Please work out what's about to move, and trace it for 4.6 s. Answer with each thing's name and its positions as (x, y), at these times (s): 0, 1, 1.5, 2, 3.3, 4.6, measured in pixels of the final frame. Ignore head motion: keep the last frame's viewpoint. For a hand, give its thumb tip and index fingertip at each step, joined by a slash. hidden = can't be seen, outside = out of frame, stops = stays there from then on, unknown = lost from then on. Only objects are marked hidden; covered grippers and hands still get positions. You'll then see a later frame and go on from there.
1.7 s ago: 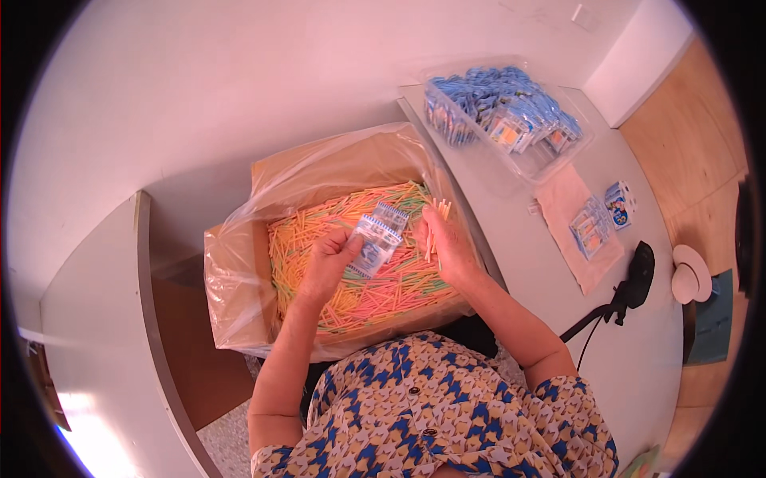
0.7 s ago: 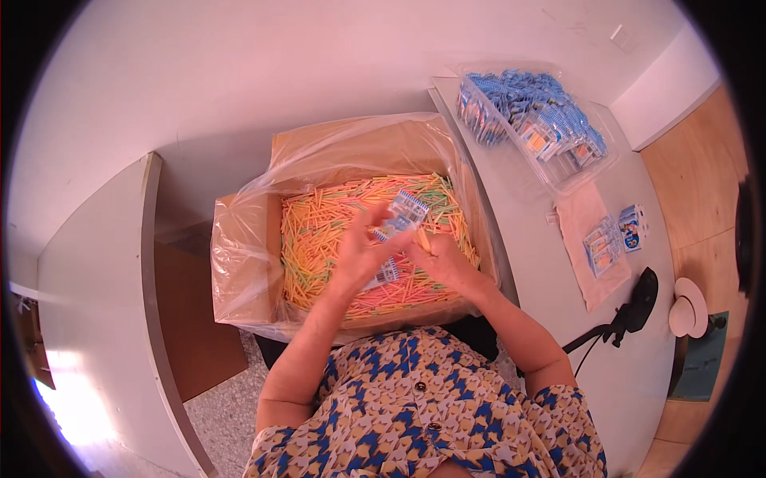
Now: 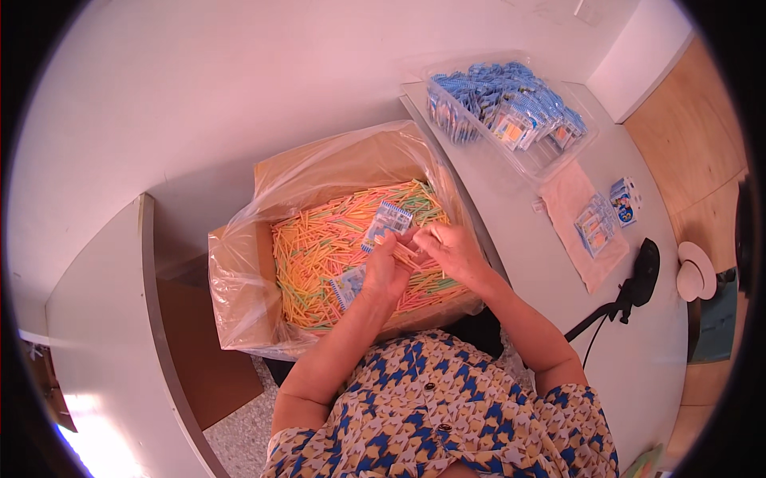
small blue and clear packet: (349, 287) (349, 287) (349, 287) (349, 287) (349, 287) (368, 281)
bunch of orange sticks: (407, 253) hidden hidden hidden hidden (432, 265)
left hand: (390, 230)/(409, 225) (410, 242)/(419, 228) (392, 229)/(404, 216) (391, 232)/(406, 229) (405, 251)/(411, 239) (356, 280)/(350, 258)
right hand: (415, 237)/(415, 244) (399, 222)/(406, 218) (399, 274)/(390, 224) (409, 270)/(403, 262) (413, 268)/(395, 242) (423, 248)/(439, 255)

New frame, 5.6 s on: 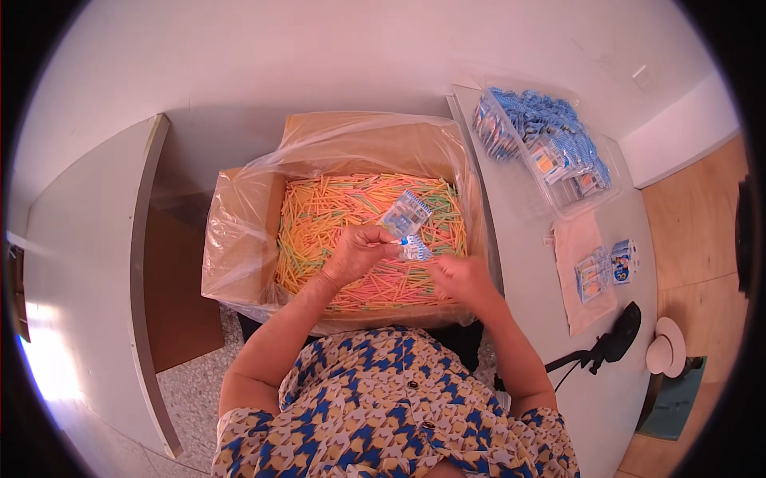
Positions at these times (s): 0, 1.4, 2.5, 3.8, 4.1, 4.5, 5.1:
small blue and clear packet: (413, 249) (498, 268) (587, 283) stops
small blue and clear packet: (406, 215) (406, 215) (402, 218) (311, 195) (317, 196) (289, 184) (291, 185)
bunch of orange sticks: (439, 282) (484, 272) hidden hidden hidden hidden hidden
bunch of green sticks: hidden hidden hidden (368, 201) (362, 192) (354, 196) (343, 200)
left hand: (395, 248)/(398, 245) (401, 245)/(407, 241) (389, 213)/(390, 213) (294, 190)/(301, 189) (296, 190)/(304, 189) (269, 186)/(275, 183) (271, 184)/(277, 185)
right hand: (432, 272)/(443, 274) (494, 266)/(495, 249) (427, 213)/(430, 201) (362, 202)/(359, 213) (351, 179)/(345, 184) (355, 205)/(355, 206) (343, 207)/(344, 201)

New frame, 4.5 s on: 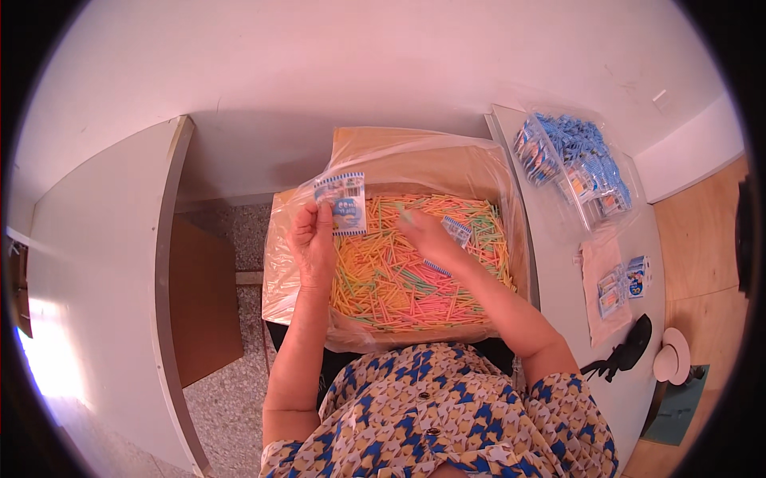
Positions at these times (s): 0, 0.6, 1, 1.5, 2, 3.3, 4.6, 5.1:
small blue and clear packet: (342, 203) (344, 204) (345, 206) (393, 231) (443, 258) (444, 243) (621, 281) (607, 307)
bunch of green sticks: (405, 215) (397, 221) (413, 208) (449, 239) (508, 245) (467, 227) hidden hidden
left hand: (326, 206)/(331, 203) (326, 204)/(332, 204) (329, 206)/(335, 205) (378, 223)/(384, 224) (435, 249)/(439, 250) (433, 247)/(436, 245) (430, 248)/(422, 223) (431, 227)/(428, 229)
right hand: (405, 225)/(404, 225) (397, 229)/(398, 222) (399, 196)/(397, 200) (444, 200)/(448, 223) (510, 210)/(509, 238) (450, 215)/(457, 223) (619, 285)/(631, 271) (523, 261)/(532, 244)

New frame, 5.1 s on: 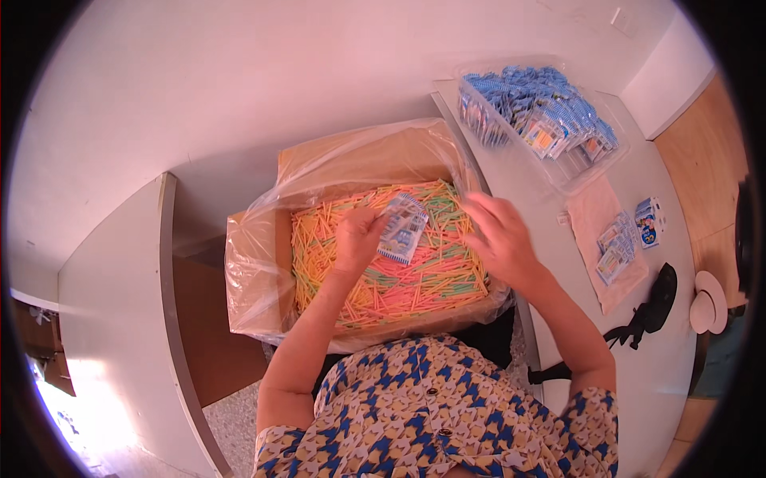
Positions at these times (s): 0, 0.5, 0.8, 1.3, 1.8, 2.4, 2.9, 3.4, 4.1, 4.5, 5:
small blue and clear packet: (401, 222) (299, 226) (257, 232) (273, 229) (276, 229) (280, 231) (322, 249) (394, 261) (389, 244) (388, 248) (376, 241)
bunch of yellow sticks: hidden hidden hidden hidden hidden (351, 211) (365, 189) (416, 216) (443, 206) (443, 220) (404, 188)
left hand: (382, 219)/(380, 221) (294, 227)/(302, 226) (256, 234)/(262, 229) (269, 229)/(276, 227) (272, 229)/(279, 229) (275, 233)/(281, 232) (309, 242)/(315, 239) (383, 260)/(385, 256) (380, 241)/(388, 237) (381, 240)/(389, 237) (368, 236)/(376, 230)
right hand: (472, 233)/(473, 211) (347, 265)/(350, 259) (310, 279)/(322, 272) (306, 287)/(319, 281) (323, 270)/(336, 271) (338, 203)/(337, 210) (356, 177)/(361, 204) (399, 209)/(402, 228) (432, 190)/(432, 212) (430, 202)/(430, 219) (389, 179)/(401, 188)

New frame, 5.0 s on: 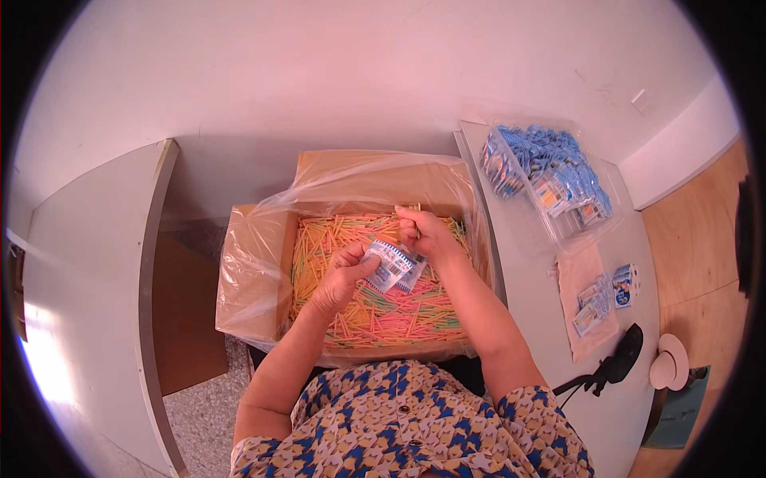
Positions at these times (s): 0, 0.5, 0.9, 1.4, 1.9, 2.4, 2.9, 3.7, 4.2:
small blue and clear packet: (387, 265) (390, 263) (393, 255) (396, 255) (401, 271) (589, 316) (603, 297) (584, 317) (584, 317)
small blue and clear packet: (410, 272) (410, 272) (410, 272) (410, 272) (410, 272) (410, 272) (405, 252) (375, 250) (369, 241)
bunch of yellow sticks: (414, 217) (434, 226) (432, 239) (412, 237) (400, 275) (588, 321) stops
left hand: (378, 259)/(386, 254) (378, 255)/(384, 256) (378, 258)/(381, 255) (383, 260)/(388, 258) (381, 267)/(387, 258) (397, 260)/(391, 246) (386, 249)/(379, 244) (362, 244)/(362, 245) (360, 237)/(357, 237)
right hand: (400, 206)/(410, 217) (427, 205)/(429, 228) (418, 219)/(420, 239) (389, 230)/(393, 233) (430, 264)/(429, 250) (598, 312)/(605, 303) (600, 294)/(609, 279) (410, 327)/(412, 318) (390, 325)/(390, 322)

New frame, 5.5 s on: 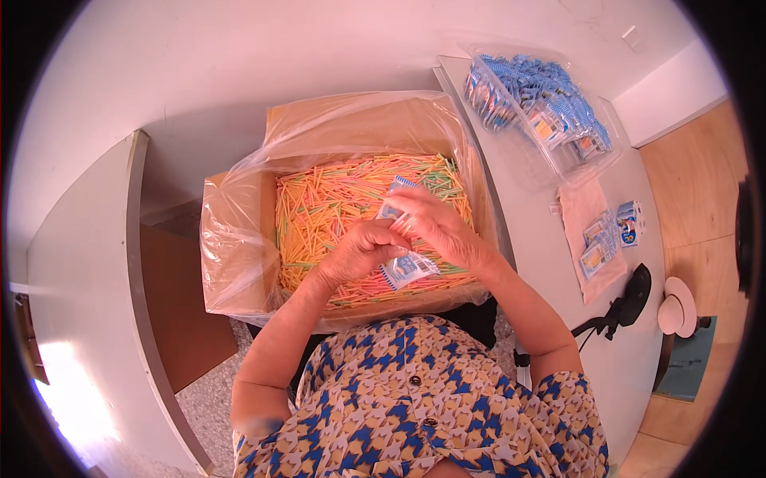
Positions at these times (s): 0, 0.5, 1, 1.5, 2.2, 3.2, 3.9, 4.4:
small blue and clear packet: (408, 269) (413, 267) (399, 231) (395, 238) (396, 238) (412, 224) (508, 252) (599, 250)
bunch of pink sticks: (403, 223) (407, 222) (438, 263) (441, 251) (436, 259) (423, 213) (505, 255) hidden
left hand: (404, 254)/(409, 251) (402, 255)/(408, 246) (392, 229)/(403, 224) (391, 234)/(398, 231) unknown
right hand: (406, 230)/(395, 204) (400, 201)/(410, 209) (424, 258)/(435, 260) (421, 240)/(438, 241) (417, 249)/(419, 244) (410, 193)/(422, 202) (519, 245)/(519, 230) (608, 254)/(619, 239)

